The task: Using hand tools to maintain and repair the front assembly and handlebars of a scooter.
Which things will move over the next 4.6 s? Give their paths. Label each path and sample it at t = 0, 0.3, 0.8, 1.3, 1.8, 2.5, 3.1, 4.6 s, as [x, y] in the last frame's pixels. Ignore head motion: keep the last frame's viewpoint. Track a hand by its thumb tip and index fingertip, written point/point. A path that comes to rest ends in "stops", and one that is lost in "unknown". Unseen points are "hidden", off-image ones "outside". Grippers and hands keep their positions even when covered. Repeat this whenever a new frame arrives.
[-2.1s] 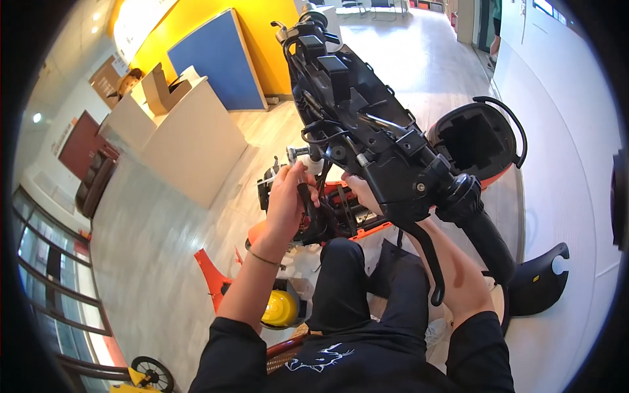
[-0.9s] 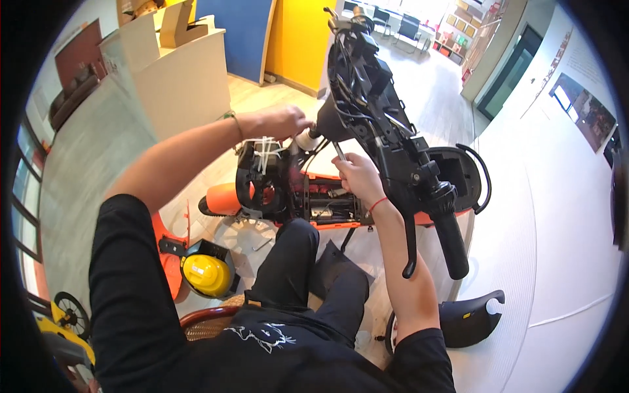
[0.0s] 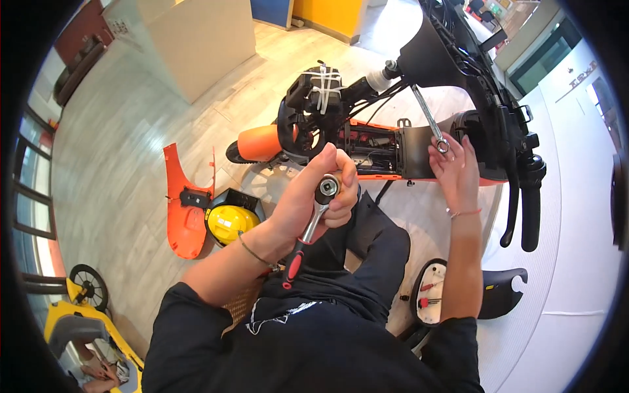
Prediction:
ratchet wrench with red and black handle: [311, 228] [338, 238] [360, 224] [367, 220] [375, 224] [354, 255] [376, 223] [381, 217]
left hand: [328, 145]/[346, 182] [340, 159]/[359, 187] [339, 189]/[362, 187] [365, 227]/[368, 193] [368, 232]/[365, 189] [346, 251]/[351, 235] [378, 237]/[372, 211] [374, 222]/[372, 215]
right hand: [464, 138]/[443, 136] [343, 261]/[333, 237] [357, 244]/[374, 196] [368, 244]/[379, 191] [379, 247]/[374, 195] [356, 275]/[371, 217] [375, 247]/[386, 198] [387, 237]/[376, 196]

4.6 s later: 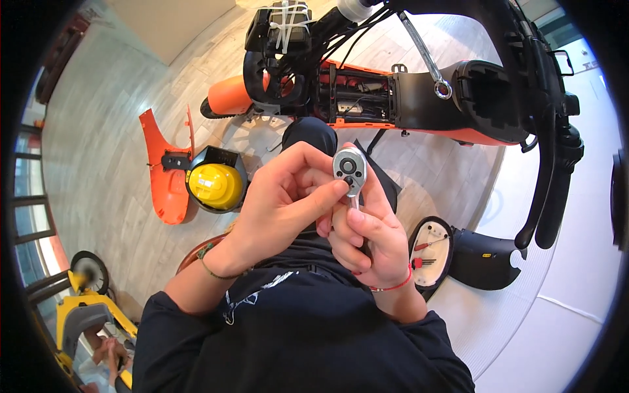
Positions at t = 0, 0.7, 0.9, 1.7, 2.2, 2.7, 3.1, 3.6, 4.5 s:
ratchet wrench with red and black handle: [351, 182] [339, 103] [319, 3] outside outside outside outside outside [329, 11]
silver combination wrench: [424, 53] [424, 53] [424, 53] [414, 34] [410, 36] [410, 37] [406, 40] [405, 41] [366, 84]
black scooter handlebar assembly: [521, 44] [521, 44] [521, 44] [521, 44] [521, 44] [521, 44] [521, 44] [521, 44] [466, 4]
left hand: [339, 189]/[337, 178] [341, 111]/[353, 113] [321, 13]/[331, 29] [345, 3]/[346, 16] [336, 6]/[333, 18] [333, 6]/[317, 0] outside outside outside
right hand: [356, 210]/[347, 151] [335, 161]/[385, 89] [427, 115]/[446, 89] [403, 51]/[385, 51] [393, 47]/[377, 47] [392, 51]/[380, 57] [391, 56]/[380, 59] [389, 55]/[380, 54] [358, 95]/[350, 100]

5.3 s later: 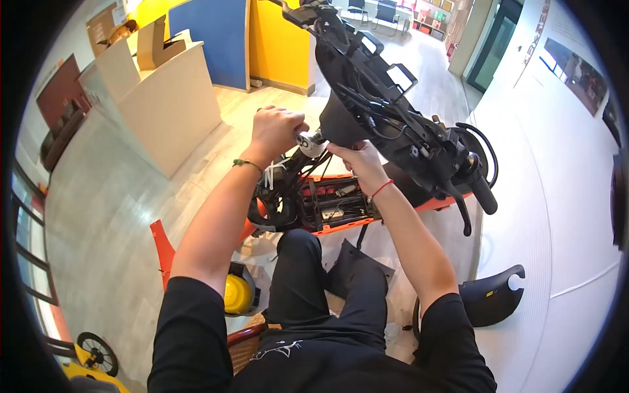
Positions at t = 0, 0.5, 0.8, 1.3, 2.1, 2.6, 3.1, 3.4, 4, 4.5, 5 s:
ratchet wrench with red and black handle: [304, 140] [316, 168] [319, 187] [339, 249] [428, 347] [433, 310] [418, 350] [409, 320] [370, 290] [378, 306] [418, 366]
silver combination wrench: hidden hidden hidden [388, 245] [429, 344] outside outside outside [315, 383] [313, 379] outside
left hand: [302, 129]/[296, 132] [325, 165]/[322, 164] [336, 183]/[331, 189] [357, 255]/[339, 269] [405, 331]/[391, 349] [440, 293]/[427, 305] [431, 335]/[418, 345] [427, 310]/[416, 319] [387, 283]/[375, 288] [393, 299]/[381, 303] [419, 357]/[413, 359]
right hand: [329, 149]/[338, 148] [336, 145]/[342, 143] [351, 162]/[349, 153] [379, 268]/[378, 261] [412, 348]/[412, 345] outside outside [299, 390]/[296, 390] [313, 379]/[311, 381] [313, 377]/[309, 374] outside

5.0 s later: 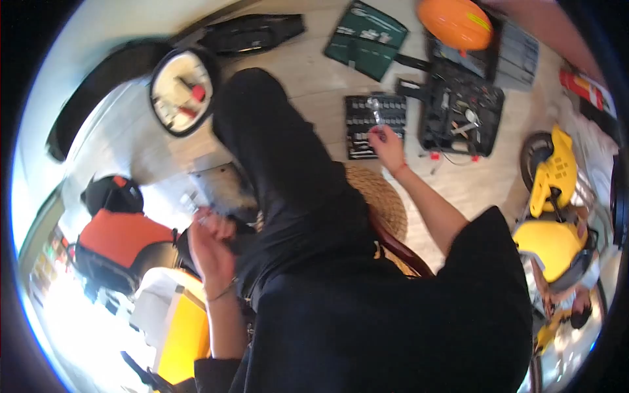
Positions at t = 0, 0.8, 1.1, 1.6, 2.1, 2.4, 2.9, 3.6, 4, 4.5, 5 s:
ratchet wrench with red and black handle: [204, 216] [404, 157] [394, 154] [383, 147] stops
silver combination wrench: [377, 118] [409, 143] [397, 150] [393, 135] [409, 142] [407, 162] [388, 179] [331, 101] [322, 79] stops
black-handled socket driver: [352, 53] [352, 53] [352, 53] [352, 53] [352, 53] [352, 53] [352, 53] [352, 53] [352, 53] [354, 54] [380, 151]
left hand: [196, 215]/[206, 213] [196, 236]/[196, 220] [197, 256]/[193, 249] [185, 282]/[183, 276] [195, 264]/[193, 257] [198, 235]/[197, 224] [209, 223]/[210, 213] [204, 208]/[205, 200] [191, 208]/[194, 201] [153, 181]/[149, 178] [176, 165]/[159, 146]
right hand: [370, 136]/[370, 134] [407, 156]/[413, 151] [396, 162]/[400, 158] [387, 147]/[392, 143] [406, 151]/[407, 147] [410, 171]/[408, 168] [392, 189]/[388, 182] [326, 119]/[329, 115] [329, 96]/[329, 92] [353, 55]/[361, 47] [376, 155]/[380, 153]

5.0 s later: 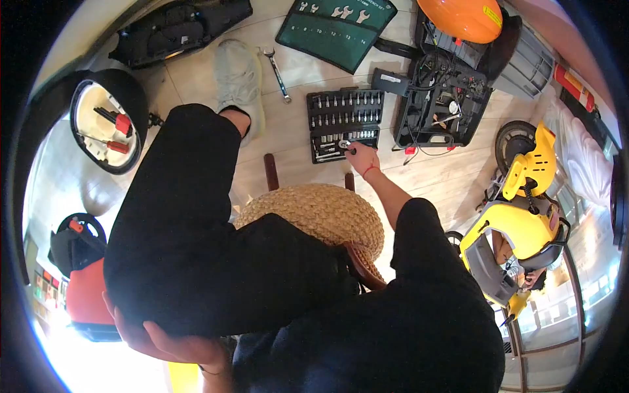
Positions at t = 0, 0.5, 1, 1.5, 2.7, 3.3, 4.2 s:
black-handled socket driver: [351, 150] [337, 141] [340, 137] [335, 140] outside outside outside
small silver socket: hidden hidden hidden hidden [225, 376] [225, 390] outside
left hand: [151, 329]/[116, 303] [135, 330]/[112, 301] [134, 328]/[109, 298] [137, 330]/[110, 299] [220, 367]/[211, 348] [202, 368]/[195, 351] outside
right hand: [345, 152]/[349, 148] [332, 140]/[337, 137] [331, 135]/[334, 137] [326, 140]/[336, 136] [226, 379]/[213, 377] [235, 391]/[221, 389] outside

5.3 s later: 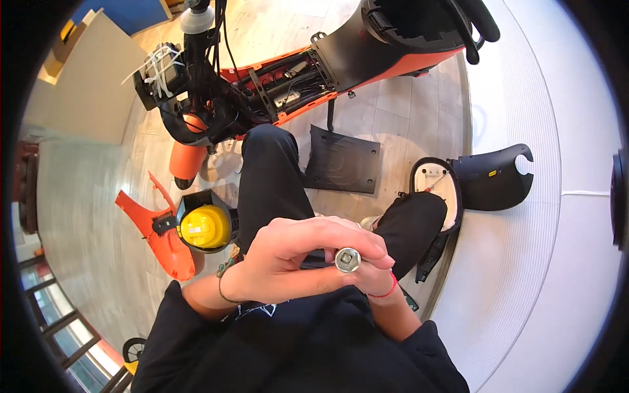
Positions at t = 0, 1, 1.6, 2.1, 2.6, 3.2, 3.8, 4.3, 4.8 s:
black-handled socket driver: [349, 261] [304, 200] [153, 59] [164, 46] [152, 52] [155, 50] [169, 32] [156, 54] [162, 37]
small silver socket: [347, 259] [283, 148] [167, 28] [188, 14] stops
left hand: [351, 284]/[374, 253] [292, 163]/[319, 174] [151, 63]/[162, 73] [168, 46]/[176, 50] [150, 32]/[173, 38] [162, 31]/[177, 38] [174, 31]/[168, 49] [149, 44]/[173, 54] [163, 39]/[148, 76]
right hand: [328, 269]/[328, 246] [299, 218]/[306, 200] [306, 233]/[306, 211] [323, 247]/[324, 234] [324, 241]/[325, 229] [319, 240]/[318, 228] stops

